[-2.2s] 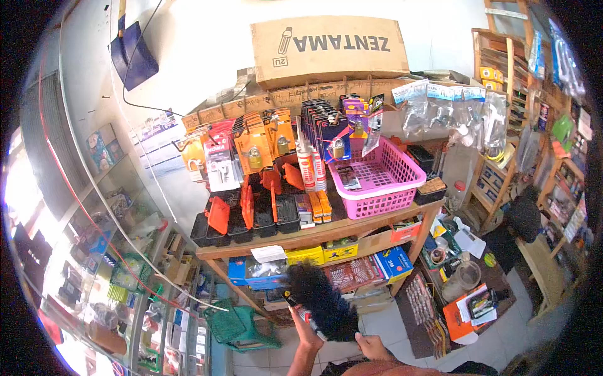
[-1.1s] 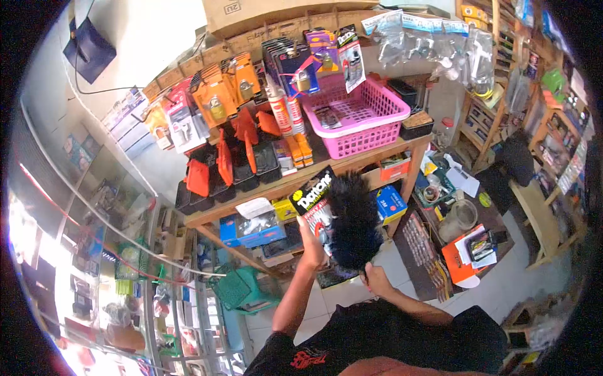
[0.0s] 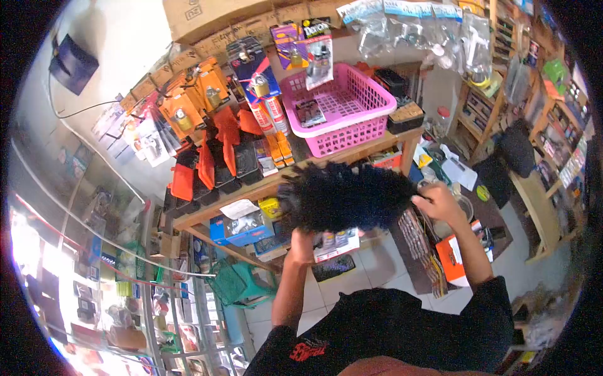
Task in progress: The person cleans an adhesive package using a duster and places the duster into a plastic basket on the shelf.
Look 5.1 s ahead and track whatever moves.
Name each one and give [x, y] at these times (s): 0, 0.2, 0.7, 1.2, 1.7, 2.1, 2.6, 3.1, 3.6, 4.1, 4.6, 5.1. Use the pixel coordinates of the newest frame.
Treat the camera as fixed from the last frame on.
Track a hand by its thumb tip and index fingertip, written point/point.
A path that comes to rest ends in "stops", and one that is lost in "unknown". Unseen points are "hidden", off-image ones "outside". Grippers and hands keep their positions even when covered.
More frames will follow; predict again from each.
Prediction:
black and blue feather duster: [347, 196] [332, 214] [330, 221] [341, 221] [358, 218] [358, 222] [349, 225] [343, 223] [357, 195] [366, 209] [371, 226] [383, 214]
Dextone epoxy adhesive package: [330, 237] [342, 250] [345, 254] [352, 255] [352, 256] [369, 263] [373, 262] [365, 259] [364, 251] [358, 254] [360, 269] [351, 241]
left hand: [314, 223]/[317, 208] [326, 239]/[323, 225] [325, 234]/[329, 225] [342, 242]/[341, 235] [335, 223]/[347, 220] [345, 224]/[352, 219] [345, 229]/[357, 225] [328, 226]/[345, 222] [326, 224]/[348, 217] [321, 222]/[331, 216] [327, 237]/[337, 231] [314, 229]/[333, 215]
right hand: [414, 201]/[428, 203] [403, 217]/[417, 217] [397, 231]/[409, 233] [404, 236]/[413, 239] [437, 224]/[436, 197] [433, 224]/[434, 198] [435, 231]/[436, 210] [442, 222]/[431, 206] [449, 217]/[440, 199] [452, 226]/[444, 209] [435, 241]/[429, 232] [443, 236]/[438, 227]

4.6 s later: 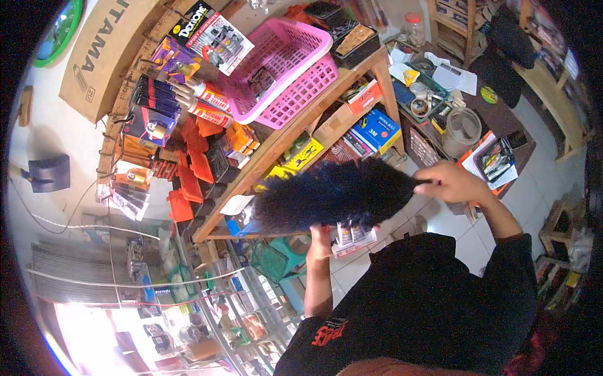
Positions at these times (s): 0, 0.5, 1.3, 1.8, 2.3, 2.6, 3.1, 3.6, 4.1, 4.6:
black and blue feather duster: [337, 196] [351, 175] [355, 171] [364, 185] [357, 211] [366, 174] [345, 207] [349, 182] [371, 149] [437, 114]
Dextone epoxy adhesive package: [351, 235] [322, 217] [328, 213] [335, 224] [339, 246] [326, 228] [302, 249] [304, 237] [306, 195] [349, 170]
left hand: [303, 216]/[318, 200] [279, 219]/[296, 195] [292, 207]/[312, 192] [291, 212]/[309, 198] [299, 217]/[315, 202] [288, 220]/[312, 208] [271, 234]/[316, 232] [262, 234]/[281, 221] [267, 189]/[322, 173] [307, 151]/[362, 141]
right hand: [420, 194]/[413, 181] [432, 184]/[424, 172] [434, 193]/[427, 184] [436, 198]/[432, 188] [434, 215]/[430, 205] [433, 204]/[433, 192] [409, 225]/[410, 218] [407, 201]/[411, 196] [426, 179]/[440, 189] [461, 172]/[465, 180]

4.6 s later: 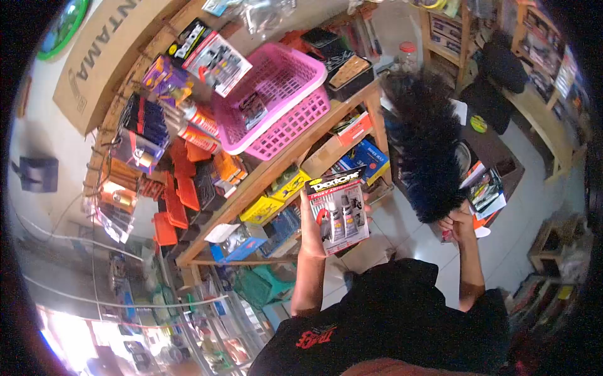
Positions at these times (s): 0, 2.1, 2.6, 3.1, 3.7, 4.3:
black and blue feather duster: [429, 150] [329, 201] [337, 196] [319, 217] [329, 207] [344, 196]
Dextone epoxy adhesive package: [338, 211] [266, 172] [277, 175] [288, 169] [305, 162] [284, 186]
left hand: [296, 190]/[352, 181] [252, 192]/[270, 158] [262, 196]/[276, 167] [314, 188]/[285, 176] [294, 197]/[316, 166] [263, 194]/[279, 170]
right hand: [451, 209]/[454, 216] [395, 240]/[397, 243] [394, 243]/[397, 252] [388, 244]/[397, 255] [389, 241]/[397, 246] [396, 234]/[405, 244]

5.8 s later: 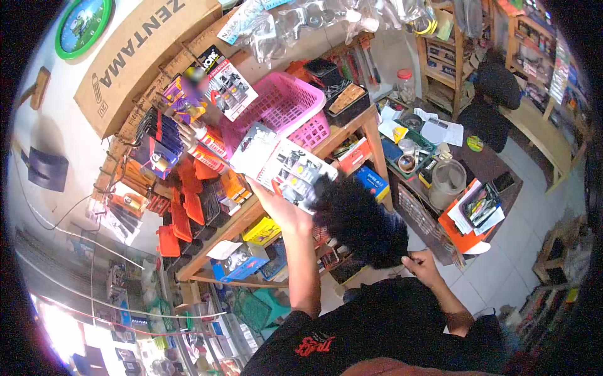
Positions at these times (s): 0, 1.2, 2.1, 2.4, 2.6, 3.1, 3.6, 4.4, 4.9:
black and blue feather duster: [363, 223] [332, 188] [353, 203] [349, 205] [355, 219] [370, 207] [388, 203] [418, 230] [488, 324]
Dextone epoxy adhesive package: [285, 169] [322, 140] [302, 143] [319, 147] [312, 151] [309, 165] [337, 184] [375, 212] [386, 211]
left hand: [249, 178]/[262, 153] [284, 164]/[323, 143] [267, 153]/[307, 125] [275, 160]/[319, 128] [268, 164]/[313, 129] [278, 177]/[286, 157] [313, 171]/[339, 171] [355, 186]/[389, 193] [369, 188]/[398, 197]
right hand: [403, 260]/[413, 268] [366, 239]/[374, 245] [386, 254]/[396, 261] [387, 253]/[399, 261] [389, 255]/[398, 263] [399, 252]/[407, 261] [434, 234]/[445, 238] [434, 269]/[438, 283] [483, 329]/[479, 329]

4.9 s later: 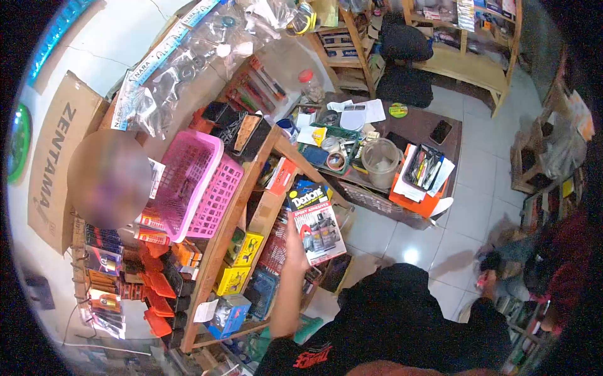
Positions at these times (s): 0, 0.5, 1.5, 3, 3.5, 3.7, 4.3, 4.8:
black and blue feather duster: [490, 263] [517, 275] [481, 172] [317, 258] [310, 269] [298, 256] [287, 252] [303, 242]
Dextone epoxy adhesive package: [317, 226] [310, 233] [300, 245] [311, 301] [289, 309] [223, 291] [263, 283] [284, 274]
left hand: [290, 212]/[323, 207] [283, 222]/[317, 216] [272, 239]/[303, 227] [289, 289]/[298, 278] [257, 293]/[271, 280] [199, 292]/[224, 276] [233, 272]/[253, 259] [263, 271]/[278, 266]
right hand: [487, 270]/[483, 273] [499, 250]/[495, 251] [452, 212]/[453, 211] [361, 237]/[372, 231] [347, 251]/[358, 245] [337, 248]/[350, 242] [330, 249]/[350, 243] [347, 247]/[365, 253]

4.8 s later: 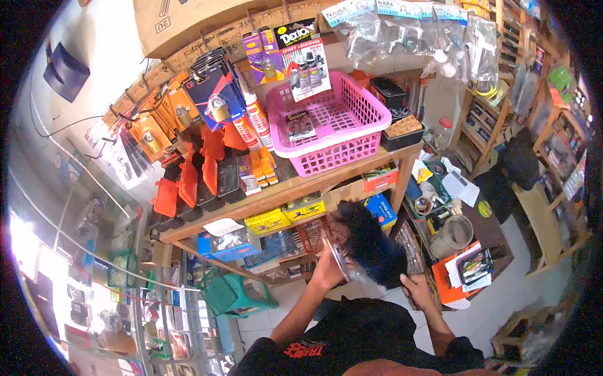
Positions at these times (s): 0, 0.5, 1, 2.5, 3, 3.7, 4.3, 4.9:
black and blue feather duster: [372, 246] [359, 254] [371, 248] [370, 248] [388, 232] [392, 230] [364, 234] [343, 217]
Dextone epoxy adhesive package: [337, 258] [317, 250] [325, 243] [394, 234] [338, 202] [360, 179] [353, 174] [363, 179]
left hand: [321, 241]/[340, 249] [311, 239]/[325, 232] [306, 238]/[320, 228] [365, 242]/[392, 232] [307, 199]/[341, 176] [311, 183]/[368, 153] [323, 182]/[373, 167] [332, 191]/[362, 179]
right hand: [402, 278]/[408, 293] [398, 282]/[405, 295] [407, 283]/[407, 292] [394, 289]/[400, 302] [418, 274]/[419, 290] [415, 281]/[417, 293] [391, 280]/[394, 294] [382, 262]/[387, 274]

